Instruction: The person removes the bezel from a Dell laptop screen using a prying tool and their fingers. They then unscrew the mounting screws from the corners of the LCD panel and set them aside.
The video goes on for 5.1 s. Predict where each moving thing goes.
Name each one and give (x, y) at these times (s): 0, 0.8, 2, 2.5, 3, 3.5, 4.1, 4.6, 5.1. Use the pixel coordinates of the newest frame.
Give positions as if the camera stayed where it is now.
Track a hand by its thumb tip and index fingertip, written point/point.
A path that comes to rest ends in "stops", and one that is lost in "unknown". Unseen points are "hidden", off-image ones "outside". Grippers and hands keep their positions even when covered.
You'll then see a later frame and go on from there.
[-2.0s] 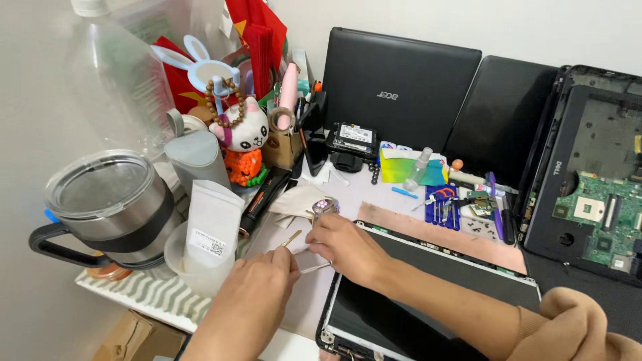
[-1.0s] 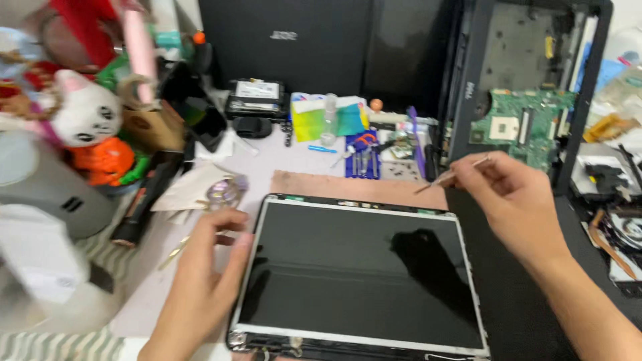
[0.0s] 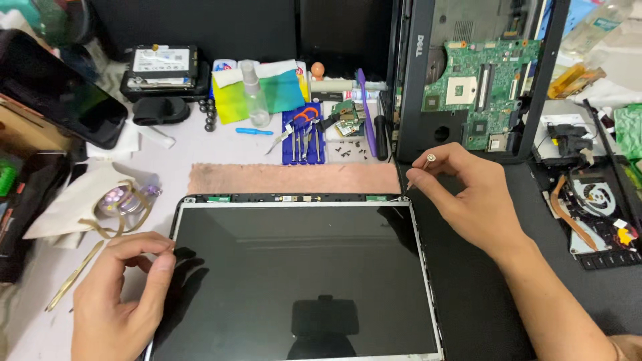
left hand: (165, 255)/(164, 248) (175, 259)/(178, 257) (202, 283)/(203, 278) (339, 355)/(325, 357) (353, 345)/(353, 346) (359, 340)/(356, 354) (368, 350)/(362, 330) (363, 345)/(363, 329) (296, 316)/(285, 284)
right hand: (413, 175)/(419, 169) (413, 180)/(424, 182) (420, 181)/(407, 152) (416, 183)/(426, 158) (424, 179)/(417, 166) (429, 170)/(422, 157) (429, 166)/(422, 154) (426, 166)/(423, 152) (428, 165)/(421, 143)

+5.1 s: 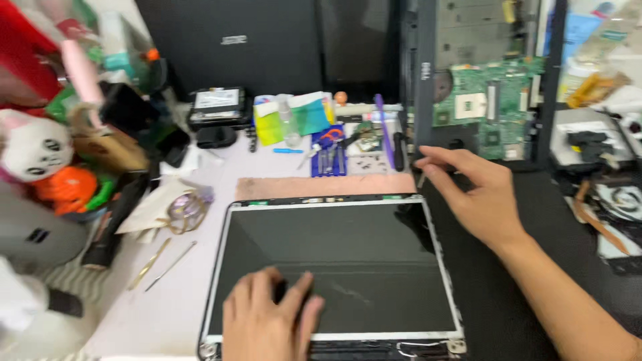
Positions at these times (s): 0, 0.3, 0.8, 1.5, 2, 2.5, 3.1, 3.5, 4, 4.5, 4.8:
silver precision screwdriver: (423, 176) (422, 174) (422, 177) (424, 173) (423, 176) (421, 175) (421, 174) (428, 168) (433, 167) (388, 214) (376, 233)
left hand: (318, 302)/(309, 275) (305, 313)/(323, 267) (245, 296)/(267, 266) (198, 293)/(204, 296) (203, 289)/(217, 290) (194, 290)/(212, 296) (200, 292)/(205, 297) (190, 292)/(208, 295) (191, 295)/(209, 291) (307, 276)/(334, 251) (316, 275)/(343, 254)
right hand: (429, 167)/(421, 149) (427, 169)/(421, 148) (422, 172)/(422, 152) (424, 168)/(425, 148) (422, 170)/(422, 155) (421, 170)/(419, 151) (425, 167)/(420, 149) (434, 163)/(430, 134) (441, 159)/(437, 139) (406, 198)/(403, 187) (389, 215)/(388, 206)

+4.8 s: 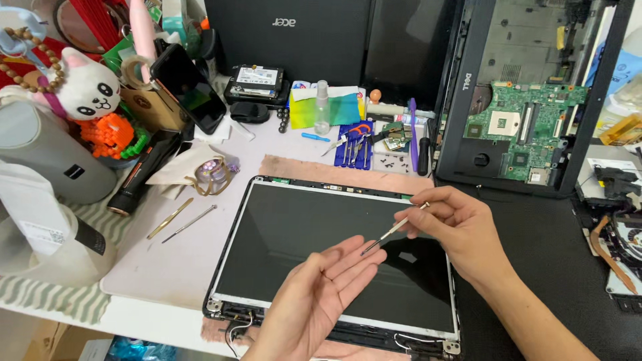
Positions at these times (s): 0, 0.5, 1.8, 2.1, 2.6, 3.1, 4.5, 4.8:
silver precision screwdriver: (395, 228) (400, 232) (501, 353) (495, 355) (497, 354) hidden hidden hidden
left hand: (337, 254)/(362, 241) (351, 263)/(354, 243) (332, 275)/(343, 252) (342, 285)/(350, 253) (337, 288)/(342, 263) (337, 299)/(334, 258) (442, 344)/(441, 342) (436, 349)/(445, 337)
right hand: (412, 213)/(412, 204) (416, 223)/(418, 211) (498, 356)/(501, 340) (494, 358)/(493, 341) (495, 359)/(498, 339) (478, 350)/(505, 353) (473, 360)/(485, 355) (460, 339)/(492, 346)

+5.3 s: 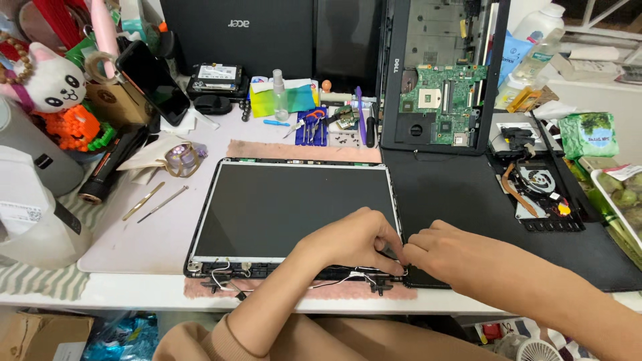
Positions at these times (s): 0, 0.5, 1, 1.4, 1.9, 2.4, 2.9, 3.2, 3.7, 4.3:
left hand: (400, 273)/(403, 268) (399, 272)/(386, 266) (405, 275)/(383, 266) (406, 274)/(387, 268) (400, 273)/(394, 271) (401, 274)/(402, 271) (408, 267)/(407, 265) (384, 204)/(390, 204) (357, 195)/(366, 182) (354, 200)/(364, 175)
right hand: (460, 257)/(423, 278) (454, 255)/(414, 274) (439, 265)/(414, 275) (446, 270)/(410, 279) (446, 268)/(412, 273) (451, 265)/(409, 271) (450, 256)/(416, 264) (425, 266)/(420, 268) (414, 269)/(412, 273) (413, 270)/(410, 276)

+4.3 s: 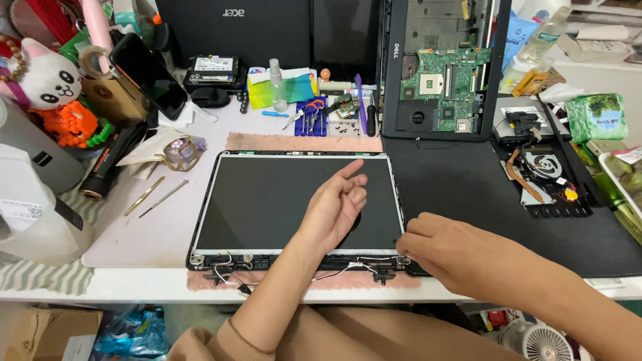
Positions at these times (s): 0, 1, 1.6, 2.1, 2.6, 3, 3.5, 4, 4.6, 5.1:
left hand: (353, 188)/(363, 163) (349, 192)/(350, 161) (355, 190)/(359, 158) (347, 186)/(359, 158) (347, 193)/(352, 159) (346, 184)/(354, 158) (348, 190)/(356, 158) (357, 191)/(362, 159) (343, 182)/(360, 160) (337, 170)/(359, 160)
right hand: (413, 257)/(411, 263) (445, 251)/(418, 267) (416, 256)/(420, 264) (436, 253)/(412, 272) (440, 253)/(409, 266) (437, 251)/(414, 264) (406, 262)/(417, 264) (425, 257)/(420, 273) (434, 253)/(436, 271) (419, 259)/(422, 278)

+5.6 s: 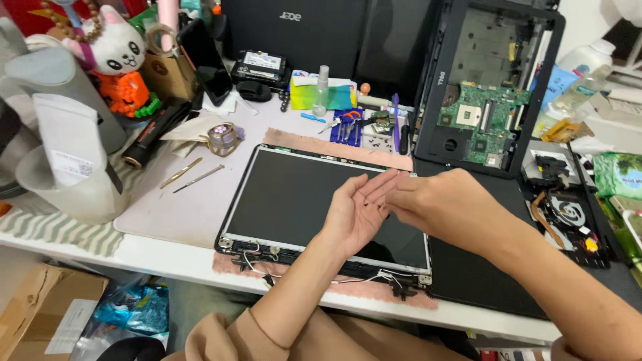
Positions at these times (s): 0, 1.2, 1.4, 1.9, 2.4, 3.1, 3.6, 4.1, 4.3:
silver precision screwdriver: hidden (354, 196) (333, 176) (290, 131) (260, 134) hidden hidden hidden hidden
tiny black screws: (371, 206) hidden hidden (198, 197) (197, 198) (197, 199) stops
left hand: (367, 176)/(394, 171) (259, 158)/(267, 116) (207, 146)/(210, 110) (196, 174)/(219, 154) (205, 196)/(218, 156) (201, 184)/(212, 157) (207, 189)/(213, 158) (204, 193)/(211, 155) (197, 188)/(211, 156)
right hand: (397, 205)/(407, 207) (337, 201)/(342, 199) (315, 184)/(304, 181) (280, 138)/(282, 139) (263, 128)/(262, 134) (257, 134)/(273, 135) (259, 133)/(281, 132) (263, 134)/(268, 136) (252, 131)/(283, 129)

